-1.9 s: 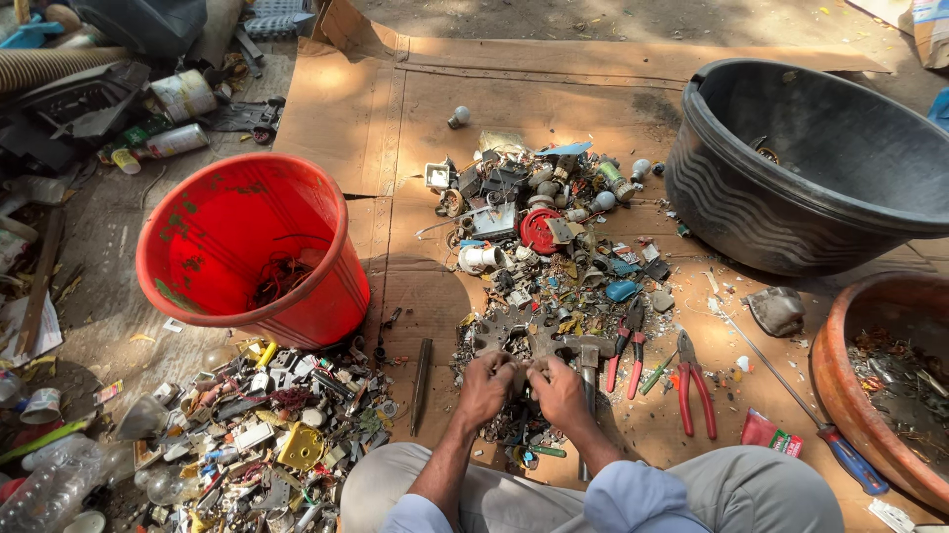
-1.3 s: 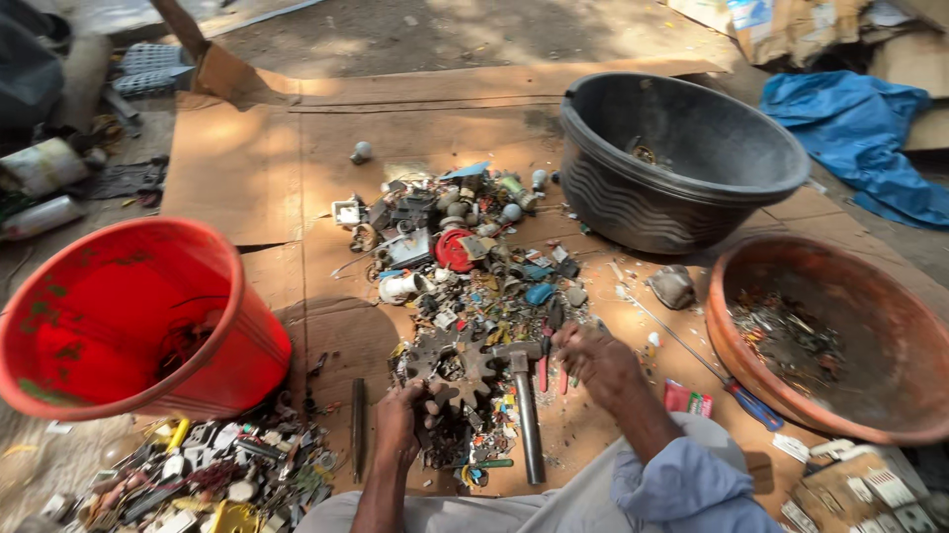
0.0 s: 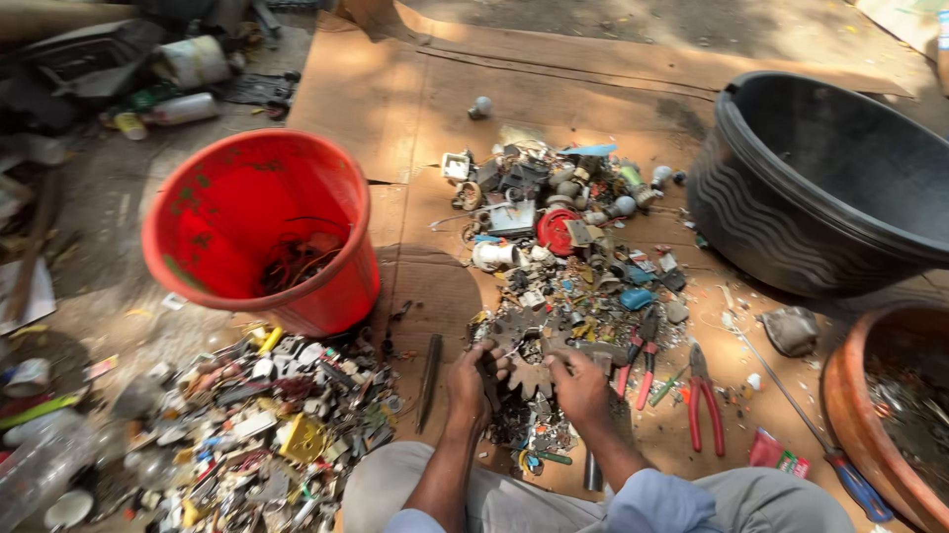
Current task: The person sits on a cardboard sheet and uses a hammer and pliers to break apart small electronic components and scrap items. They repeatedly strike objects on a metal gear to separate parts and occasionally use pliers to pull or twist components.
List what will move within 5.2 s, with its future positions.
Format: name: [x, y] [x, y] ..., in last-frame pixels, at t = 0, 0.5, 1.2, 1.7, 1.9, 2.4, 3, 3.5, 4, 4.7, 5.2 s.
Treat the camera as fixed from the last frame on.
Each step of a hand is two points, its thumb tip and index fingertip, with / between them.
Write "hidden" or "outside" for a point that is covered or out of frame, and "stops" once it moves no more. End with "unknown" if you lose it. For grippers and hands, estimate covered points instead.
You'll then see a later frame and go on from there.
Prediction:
square off-white electrical socket: hidden hidden hidden hidden [544, 277] [586, 314] [569, 362] [544, 377] [506, 352] stops
flat dark rectangular piece: [488, 382] [501, 363] [498, 363] [495, 363] [492, 361] [508, 364] hidden hidden hidden [525, 371] [529, 374]
left hand: [479, 347]/[493, 342] [486, 331]/[497, 323] [485, 329]/[495, 326] [480, 325]/[488, 328] [478, 325]/[486, 325] [500, 333]/[504, 337] [515, 402]/[512, 395] [546, 396]/[541, 350] [490, 340]/[512, 338] stops
right hand: [551, 357]/[550, 349] [558, 268]/[552, 260] [585, 278]/[578, 276] [522, 294]/[545, 287] [539, 272]/[544, 271] [606, 308]/[585, 308] [566, 382]/[580, 351] [550, 397]/[553, 366] [574, 373]/[568, 362] [583, 378]/[587, 368] [579, 381]/[583, 372]

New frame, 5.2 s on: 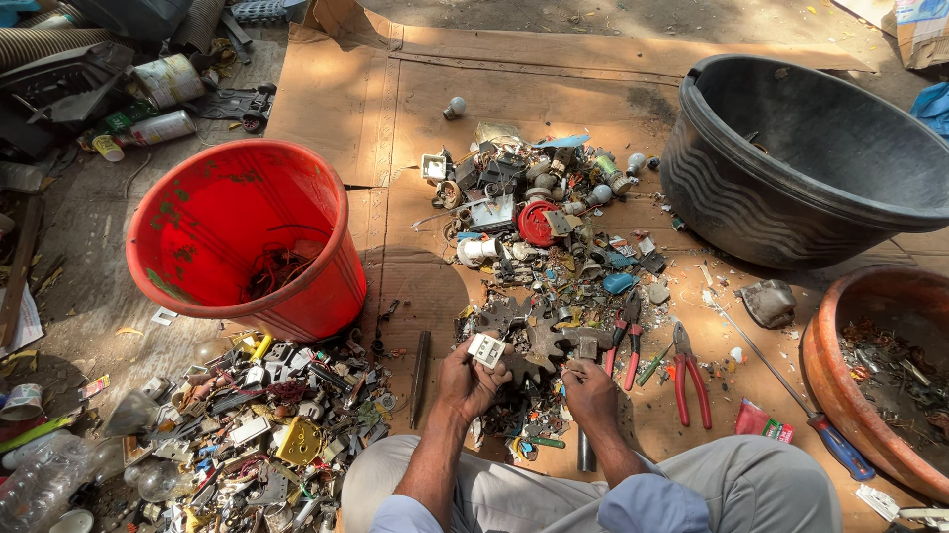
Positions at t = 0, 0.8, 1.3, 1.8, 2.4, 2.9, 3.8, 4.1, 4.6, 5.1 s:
square off-white electrical socket: [486, 349] [492, 344] [476, 347] [474, 351] [489, 364] [492, 362] [497, 369] stops
small green-handled screwdriver: [546, 441] [546, 441] [546, 441] [540, 440] [521, 390] [518, 389] [516, 389] [522, 388] [520, 387] [522, 394]
left hand: [473, 337]/[493, 333] [474, 337]/[492, 324] [466, 326]/[480, 330] [466, 332]/[482, 330] [480, 334]/[497, 347] [485, 339]/[498, 345] [490, 345]/[507, 362] stops
right hand: [567, 373]/[571, 364] [567, 375]/[571, 367] [553, 410]/[551, 411] [560, 430]/[553, 434] [527, 394]/[526, 395] [524, 388]/[520, 393] [523, 401]/[519, 385] [526, 395]/[521, 376] [525, 394]/[527, 388] [528, 399]/[541, 409]

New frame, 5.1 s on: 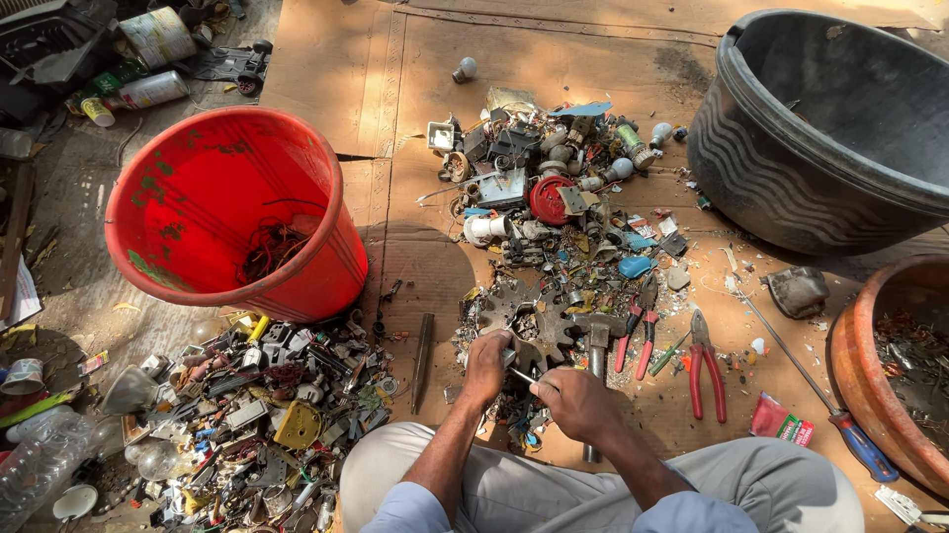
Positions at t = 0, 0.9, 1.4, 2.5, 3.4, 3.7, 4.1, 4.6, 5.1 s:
square off-white electrical socket: [507, 357] [505, 356] [506, 355] [506, 352] [518, 360] [525, 363] [533, 365] [491, 344] [546, 360]
small green-handled screwdriver: [531, 381] [533, 378] [535, 379] [535, 377] [559, 369] [558, 371] [556, 375] [557, 382] [567, 378]
left hand: [501, 334]/[515, 352] [499, 333]/[514, 352] [500, 333]/[512, 350] [499, 329]/[515, 346] [508, 326]/[527, 354] [511, 326]/[531, 348] [521, 332]/[530, 356] [468, 314]/[492, 327] [527, 342]/[535, 350]
right hand: [536, 388]/[550, 399] [537, 380]/[544, 376] [538, 387]/[544, 367] [546, 380]/[549, 364] [545, 366]/[544, 364] [517, 382]/[530, 348] [536, 378]/[536, 356] [535, 376]/[553, 364] [535, 374]/[554, 347]

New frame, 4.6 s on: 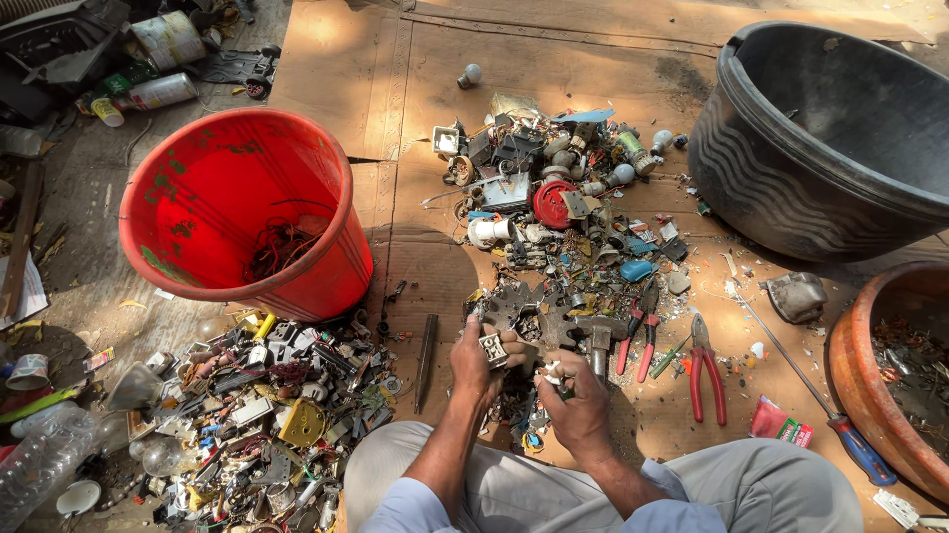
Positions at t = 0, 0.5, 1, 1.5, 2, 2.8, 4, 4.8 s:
square off-white electrical socket: [494, 349] [549, 365] [512, 373] [508, 381] [414, 409] [237, 462] stops
round cream electrical plug: hidden hidden hidden hidden hidden [568, 293] [535, 388] [533, 385]
left hand: [472, 318]/[496, 331] [531, 346]/[539, 355] [500, 338]/[530, 341] [464, 353]/[522, 349] [456, 374]/[477, 373] [490, 349]/[502, 351] [522, 397]/[518, 372] [525, 383]/[534, 374]
right hand: [538, 380]/[557, 368] [539, 378]/[558, 351] [562, 365]/[580, 345] [502, 418]/[518, 370] [533, 355]/[533, 341] [566, 298]/[569, 296] [555, 375]/[541, 385] [543, 384]/[541, 375]

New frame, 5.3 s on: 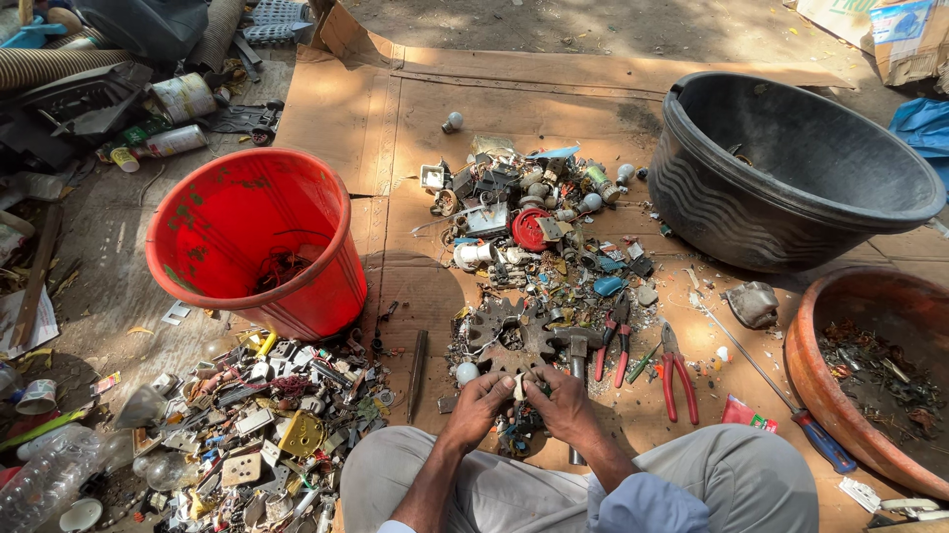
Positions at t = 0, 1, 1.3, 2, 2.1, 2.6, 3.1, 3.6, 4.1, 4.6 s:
small green-handled screwdriver: [545, 399] [548, 427] [548, 427] [548, 427] [548, 427] [548, 427] [548, 427] [548, 427] [548, 427] hidden
pliers with red and black handles: [615, 333] [615, 333] [612, 331] [562, 373] [539, 392] [512, 429] [519, 430] [519, 429] [531, 400] [523, 407]
round cream electrical plug: [519, 386] [492, 371] [478, 362] [478, 359] [477, 357] [471, 364] [481, 371] [484, 375] [491, 365] [483, 385]
left hand: [510, 378]/[518, 383] [475, 358]/[485, 361] [461, 347]/[480, 348] [459, 347]/[471, 348] [458, 346]/[469, 350] [463, 351]/[465, 355] [478, 357]/[477, 367] [484, 358]/[481, 370] [480, 357]/[489, 372] [478, 364]/[477, 384]
right hand: [525, 384]/[525, 383] [566, 368]/[574, 366] [618, 343]/[632, 342] [599, 410]/[584, 354] [576, 445]/[551, 380] [534, 477]/[506, 441] [547, 475]/[508, 444] [543, 478]/[518, 460] [564, 449]/[548, 421] [557, 442]/[555, 430]

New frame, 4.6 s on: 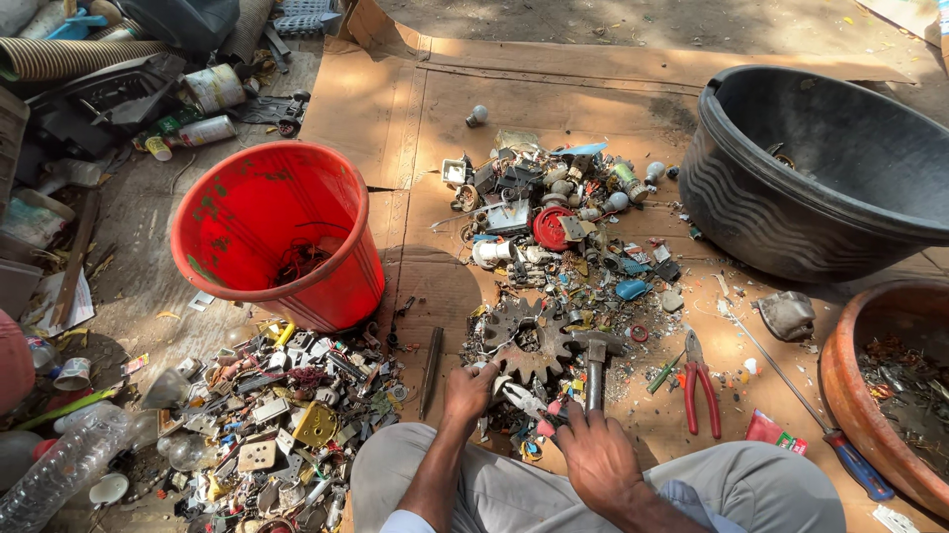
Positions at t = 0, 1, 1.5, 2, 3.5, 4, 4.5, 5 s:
pliers with red and black handles: [540, 410] [564, 449] stops
round cream electrical plug: [500, 385] [533, 381] [540, 390] [542, 390] [547, 390] [546, 389] [539, 381] [537, 389]
left hand: [495, 364]/[493, 383] [519, 364]/[533, 378] [529, 375]/[541, 390] [532, 377]/[545, 391] [534, 380]/[546, 391] [533, 379]/[543, 390] [522, 371]/[533, 376] [511, 369]/[527, 376]
right hand: [574, 448]/[572, 436] [550, 394]/[550, 390] [550, 392]/[552, 392] [553, 392]/[551, 397] [555, 388]/[551, 394] [557, 383]/[557, 401] [571, 382]/[566, 382] [537, 401]/[543, 376]

